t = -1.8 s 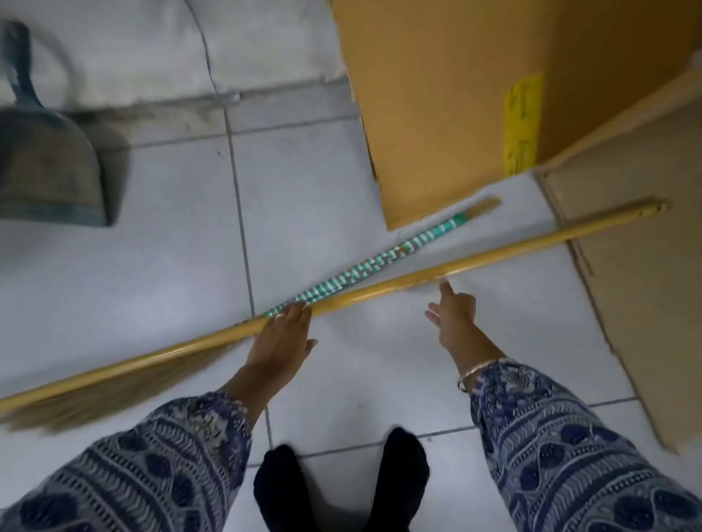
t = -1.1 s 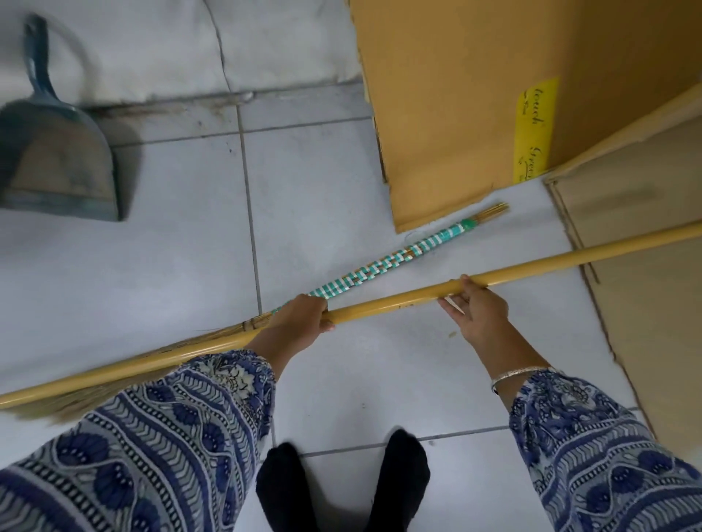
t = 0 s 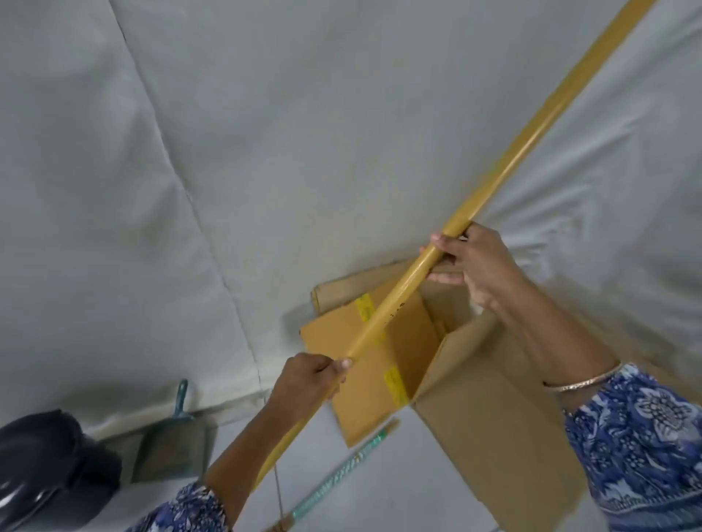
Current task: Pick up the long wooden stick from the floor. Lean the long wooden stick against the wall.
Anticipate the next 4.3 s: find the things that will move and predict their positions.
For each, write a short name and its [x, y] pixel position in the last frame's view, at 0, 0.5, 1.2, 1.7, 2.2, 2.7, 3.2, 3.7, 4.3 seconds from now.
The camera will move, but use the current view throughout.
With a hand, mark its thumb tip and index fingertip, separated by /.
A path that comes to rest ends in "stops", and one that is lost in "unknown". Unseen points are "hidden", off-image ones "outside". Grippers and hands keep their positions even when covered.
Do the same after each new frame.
long yellow wooden stick with blue mop head: [373, 328] [611, 148] outside [651, 119] [594, 139] [572, 134] [562, 131] [557, 122] [539, 135]
left hand: [348, 357]/[342, 387] [542, 234]/[514, 280] [673, 150]/[646, 182] [615, 173]/[609, 194] [573, 181]/[573, 196] [554, 175]/[543, 192] [547, 171]/[538, 187] [540, 160]/[534, 175] [526, 169]/[526, 180]
right hand: [431, 236]/[438, 237] outside outside [682, 35]/[677, 31] [614, 66]/[600, 63] [593, 59]/[583, 55] [581, 60]/[568, 57] [572, 51]/[560, 47] [548, 76]/[536, 74]

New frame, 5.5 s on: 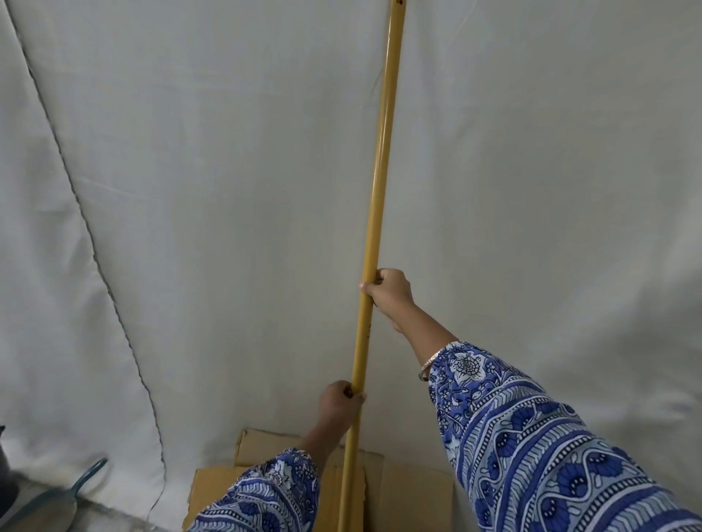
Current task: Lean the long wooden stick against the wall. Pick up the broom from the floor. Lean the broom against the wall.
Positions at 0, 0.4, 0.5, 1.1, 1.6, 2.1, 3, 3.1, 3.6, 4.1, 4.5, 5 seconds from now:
long yellow wooden stick with blue mop head: [363, 335] [366, 335] [367, 333] [349, 436] stops
left hand: [362, 393]/[359, 397] [374, 389]/[339, 362] [363, 383]/[325, 357] outside outside outside outside outside outside outside outside outside
right hand: [362, 283]/[363, 285] [361, 284]/[391, 272] [364, 283]/[399, 269] [103, 433]/[129, 413] outside outside outside outside [90, 496]/[87, 485] outside outside outside

